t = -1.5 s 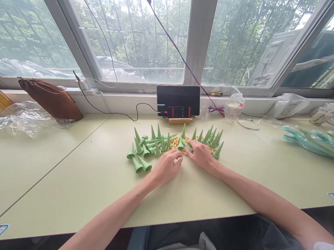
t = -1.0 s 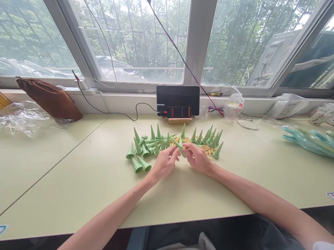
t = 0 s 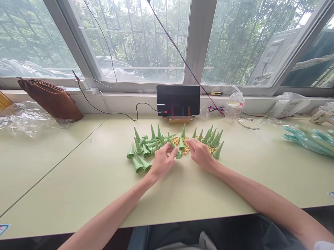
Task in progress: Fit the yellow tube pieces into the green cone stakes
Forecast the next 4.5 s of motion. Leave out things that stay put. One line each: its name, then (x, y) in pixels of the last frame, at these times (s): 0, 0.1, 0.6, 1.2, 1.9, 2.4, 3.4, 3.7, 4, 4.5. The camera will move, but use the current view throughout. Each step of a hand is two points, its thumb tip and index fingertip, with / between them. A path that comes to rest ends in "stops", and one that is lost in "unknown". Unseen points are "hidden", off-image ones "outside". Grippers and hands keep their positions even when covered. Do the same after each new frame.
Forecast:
green cone stake: (176, 151) (176, 151) (176, 153) (177, 153) (179, 156) (181, 158) (177, 154) stops
left hand: (179, 148)/(177, 152) (179, 148)/(177, 152) (179, 149)/(176, 152) (179, 149)/(177, 152) (182, 153)/(180, 156) (183, 155)/(180, 158) (180, 151)/(178, 153) stops
right hand: (190, 145)/(185, 143) (191, 146)/(185, 145) (189, 150)/(185, 147) (187, 150)/(184, 148) (188, 149)/(187, 152) (185, 152)/(187, 154) (186, 152)/(187, 155) (186, 152)/(187, 155) (183, 153)/(186, 155) (184, 154)/(185, 155)

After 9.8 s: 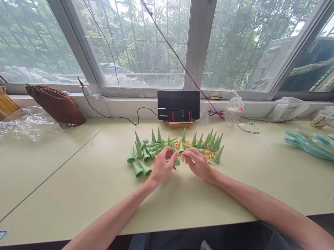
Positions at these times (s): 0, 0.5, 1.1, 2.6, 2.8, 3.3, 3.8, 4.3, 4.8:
green cone stake: (176, 157) (177, 157) (176, 153) (175, 147) (176, 147) (178, 147) (177, 151) (177, 152) (176, 154)
left hand: (180, 152)/(176, 156) (181, 153)/(179, 155) (183, 158)/(182, 153) (179, 154)/(178, 149) (180, 154)/(179, 149) (179, 154)/(180, 146) (183, 157)/(177, 147) (186, 162)/(180, 148) (186, 162)/(180, 150)
right hand: (186, 157)/(182, 158) (187, 155)/(183, 157) (188, 152)/(185, 155) (182, 155)/(184, 160) (182, 155)/(183, 161) (182, 157)/(186, 163) (183, 158)/(185, 164) stops

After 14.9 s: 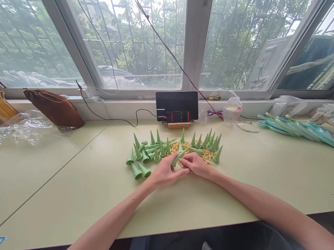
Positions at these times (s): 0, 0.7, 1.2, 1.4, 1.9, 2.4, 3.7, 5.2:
left hand: (187, 171)/(181, 154) (186, 164)/(183, 155) (182, 157)/(182, 165) (182, 158)/(182, 165) (181, 158)/(182, 165) (181, 158)/(182, 164) (182, 157)/(182, 156) (182, 157)/(182, 156)

